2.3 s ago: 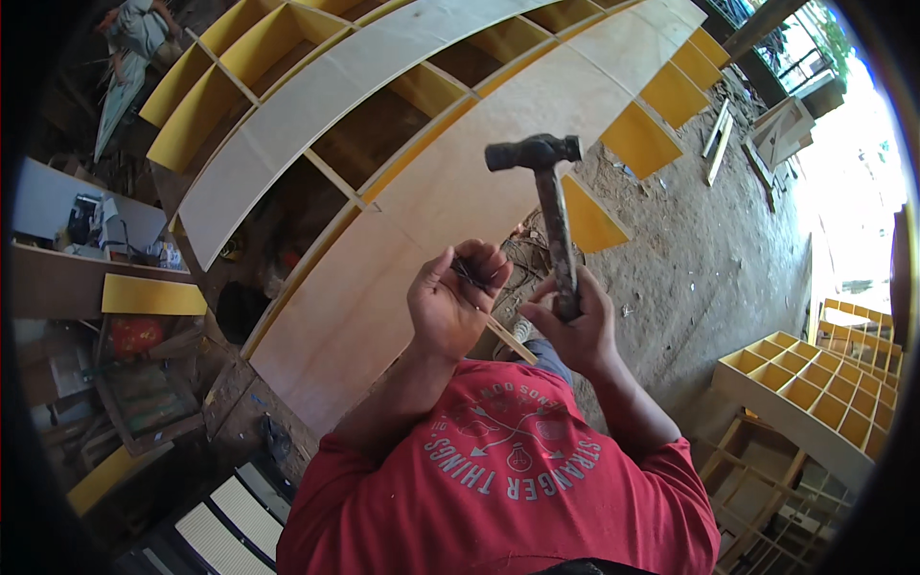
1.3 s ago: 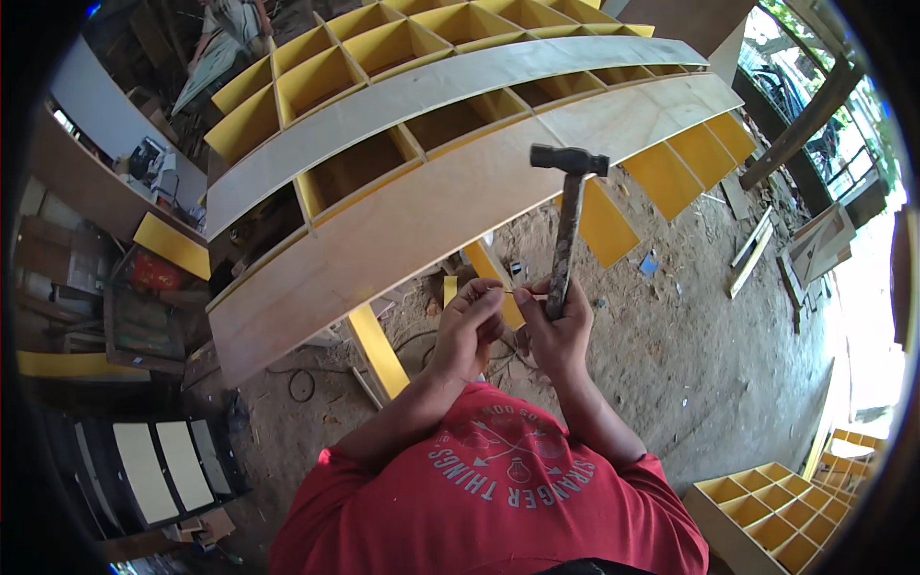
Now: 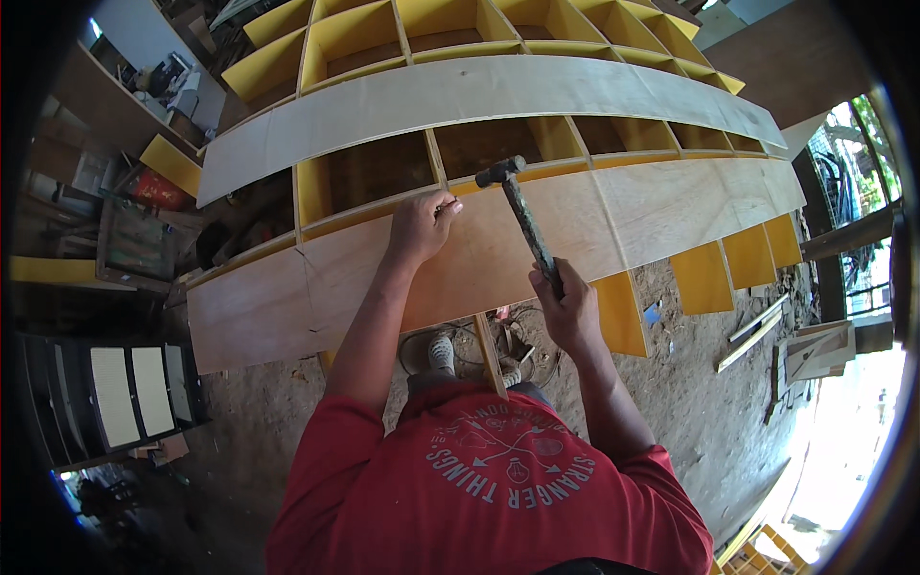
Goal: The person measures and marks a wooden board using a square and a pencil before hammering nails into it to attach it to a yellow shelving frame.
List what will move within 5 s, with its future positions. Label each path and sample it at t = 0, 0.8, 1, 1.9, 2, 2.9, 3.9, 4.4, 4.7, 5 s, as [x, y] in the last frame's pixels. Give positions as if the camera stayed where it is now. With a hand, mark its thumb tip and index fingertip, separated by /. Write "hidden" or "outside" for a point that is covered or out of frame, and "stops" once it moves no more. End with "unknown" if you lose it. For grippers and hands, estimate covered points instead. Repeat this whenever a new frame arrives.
ball-peen hammer: [523, 216] [497, 218] [510, 201] [493, 226] [505, 206] [515, 233] [555, 266] [542, 289] [536, 298] [521, 311]
handful of nails: [438, 211] [443, 213] [422, 197] [421, 196] [421, 193] [503, 281] [446, 293] [453, 296] stops
left hand: [458, 204]/[451, 205] [464, 211]/[456, 211] [435, 201]/[436, 173] [430, 196]/[436, 172] [430, 195]/[436, 171] [472, 263]/[518, 256] [476, 292]/[471, 286] stops
right hand: [535, 273]/[544, 269] [528, 267]/[540, 255] [525, 266]/[541, 254] [517, 275]/[535, 272] [518, 272]/[538, 268] [507, 318]/[531, 297] [527, 331]/[541, 323] [549, 349]/[559, 339] [552, 357]/[563, 343] [548, 362]/[562, 346]

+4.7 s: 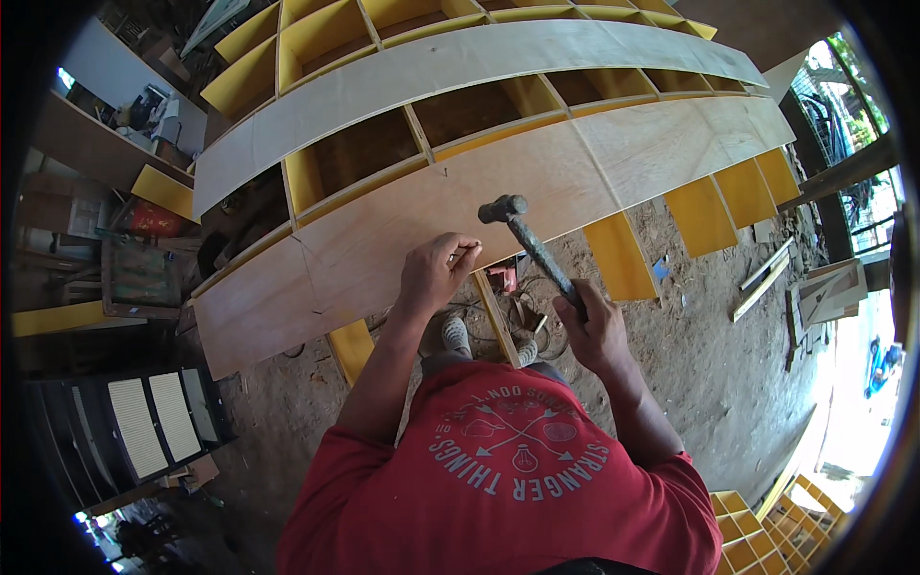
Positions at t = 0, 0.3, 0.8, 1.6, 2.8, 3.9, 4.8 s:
ball-peen hammer: [533, 247] [521, 264] [539, 251] [543, 243] [585, 256] [700, 254] [664, 159]
handful of nails: [453, 259] [455, 261] hidden hidden [466, 256] hidden [557, 130]
thin metal nail: hidden hidden hidden hidden hidden [691, 332] [585, 120]
left hand: [477, 249]/[470, 245] [479, 250]/[472, 247] [474, 246]/[474, 237] [450, 235]/[463, 212] [478, 261]/[492, 241] [672, 336]/[669, 325] [577, 124]/[568, 127]
right hand: [558, 304]/[568, 289] [555, 313]/[567, 295] [566, 310]/[579, 288] [568, 312]/[577, 292] [549, 320]/[569, 315] [687, 321]/[692, 308] [666, 210]/[670, 211]

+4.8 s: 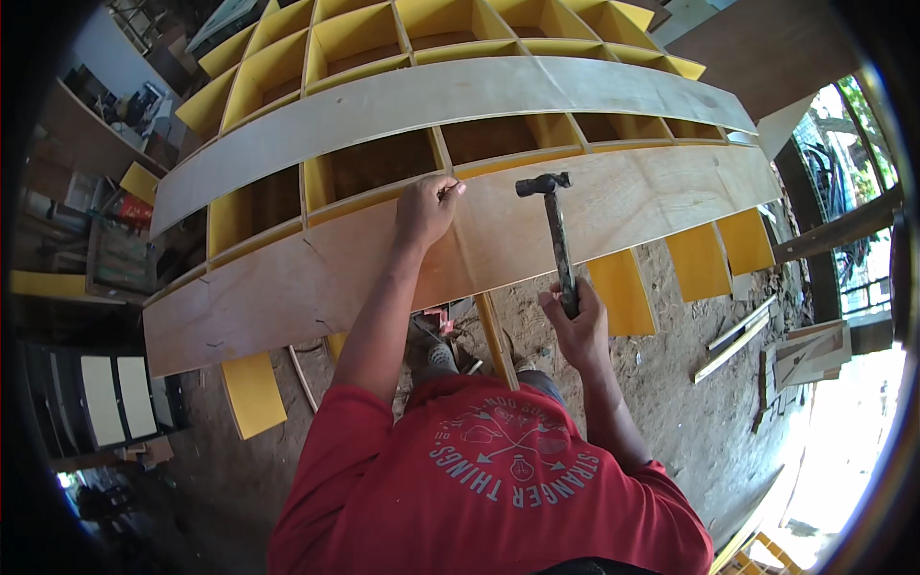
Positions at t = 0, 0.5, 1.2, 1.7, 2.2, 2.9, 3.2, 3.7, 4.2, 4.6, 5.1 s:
ball-peen hammer: [556, 233] [531, 194] [502, 203] [508, 191] [540, 158] [522, 179] [523, 187] [531, 211] [553, 219] [564, 253] [543, 263]
handful of nails: [441, 194] [442, 200] [437, 198] [433, 197] [435, 193] [435, 190] [432, 192] [509, 291] [447, 267] [457, 275] [459, 276]
thin metal nail: hidden hidden hidden hidden hidden hidden hidden hidden [477, 246] [484, 264] [487, 264]
left hand: [463, 187]/[457, 189] [463, 191]/[453, 191] [467, 194]/[460, 193] [438, 193]/[441, 163] [440, 191]/[445, 164] [440, 190]/[443, 165] [437, 191]/[440, 162] [529, 297]/[528, 278] [481, 251]/[476, 251] [483, 265]/[479, 263] [482, 265]/[479, 262]
right hand: [544, 295]/[557, 294] [548, 242]/[555, 248] [529, 243]/[542, 236] [534, 238]/[547, 229] [548, 223]/[561, 220] [540, 236]/[554, 235] [534, 248]/[546, 243] [526, 279]/[537, 280] [536, 275]/[532, 281] [554, 308]/[555, 307] [560, 315]/[566, 303]

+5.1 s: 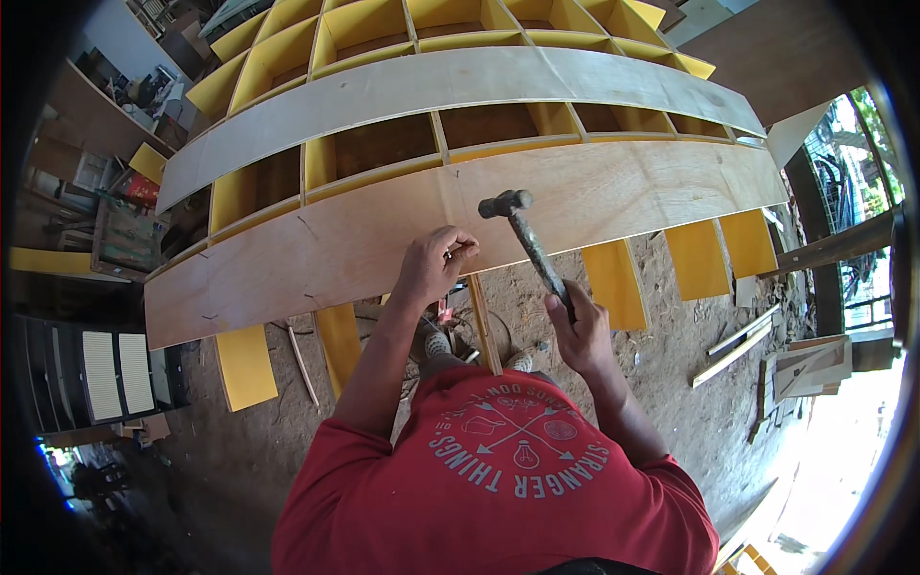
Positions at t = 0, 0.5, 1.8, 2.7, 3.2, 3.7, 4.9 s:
ball-peen hammer: [532, 247] [520, 267] [522, 259] [556, 260] [522, 267] [514, 272] [707, 234]
handful of nails: [447, 256] [447, 258] hidden [452, 255] [450, 257] [448, 253] [650, 293]
thin metal nail: [476, 246] [477, 249] [475, 250] [480, 251] [477, 252] [469, 250] [510, 244]
left hand: [471, 247]/[468, 244] [475, 251]/[468, 247] [451, 228]/[463, 207] [480, 251]/[474, 246] [473, 254]/[469, 250] [473, 253]/[469, 250] [643, 277]/[650, 266]
right hand: [546, 300]/[554, 289] [552, 311]/[565, 294] [554, 308]/[567, 298] [569, 316]/[579, 316] [548, 319]/[565, 307] [543, 321]/[565, 317] [683, 296]/[689, 290]

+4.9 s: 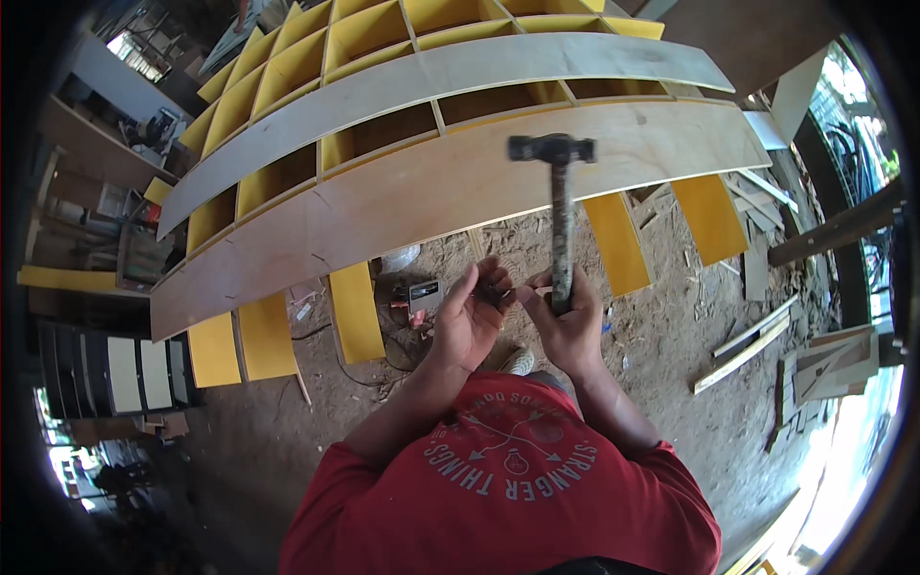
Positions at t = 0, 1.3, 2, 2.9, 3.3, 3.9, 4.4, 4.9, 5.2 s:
ball-peen hammer: [561, 208] [609, 164] [578, 165] [494, 127] [505, 121] [500, 146] [523, 116] [516, 158] [551, 144]
handful of nails: [490, 289] [426, 154] hidden hidden hidden hidden [479, 165] [504, 218] [498, 229]
thin metal nail: [516, 289] [445, 131] [464, 128] stops
left hand: [471, 270]/[493, 257] [453, 141]/[445, 142] [467, 132]/[461, 130] [473, 140]/[462, 123] [474, 141]/[463, 123] [477, 144]/[465, 123] [463, 151]/[478, 129] [501, 208]/[511, 184] [516, 216]/[517, 205]
right hand: [524, 291]/[539, 283] [558, 203]/[574, 213] [560, 210]/[571, 223] [520, 170]/[534, 162] [525, 167]/[540, 164] [523, 183]/[537, 186] [500, 196]/[521, 183] [513, 233]/[525, 210] [551, 221]/[556, 201]

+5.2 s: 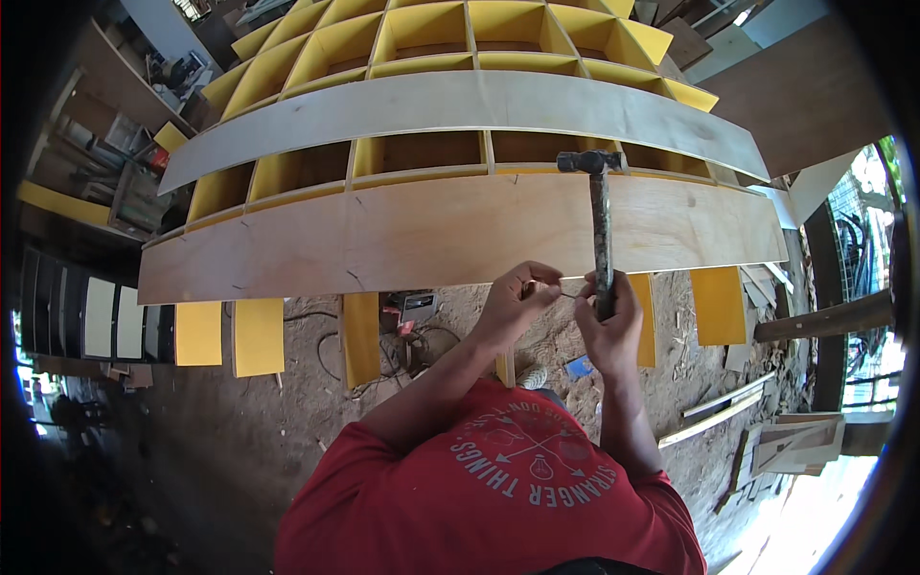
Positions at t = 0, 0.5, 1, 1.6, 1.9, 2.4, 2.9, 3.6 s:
ball-peen hammer: [601, 220] [589, 234] [600, 259] [583, 261] [563, 283] [570, 278] [585, 276] [602, 267]
thin metal nail: [569, 295] [515, 241] [519, 244] [521, 251] stops
left hand: [547, 281]/[549, 268] [518, 248]/[515, 240] [516, 247]/[511, 243] [522, 254]/[518, 251] [521, 260]/[515, 253] [519, 263]/[514, 256] [525, 263]/[520, 256] [523, 259]/[530, 245]
right hand: [582, 298]/[591, 278] [582, 296]/[591, 291] [589, 315]/[597, 312] [582, 319]/[595, 315] [584, 335]/[599, 321] [592, 330]/[607, 318] [589, 329]/[605, 319] [586, 336]/[605, 332]

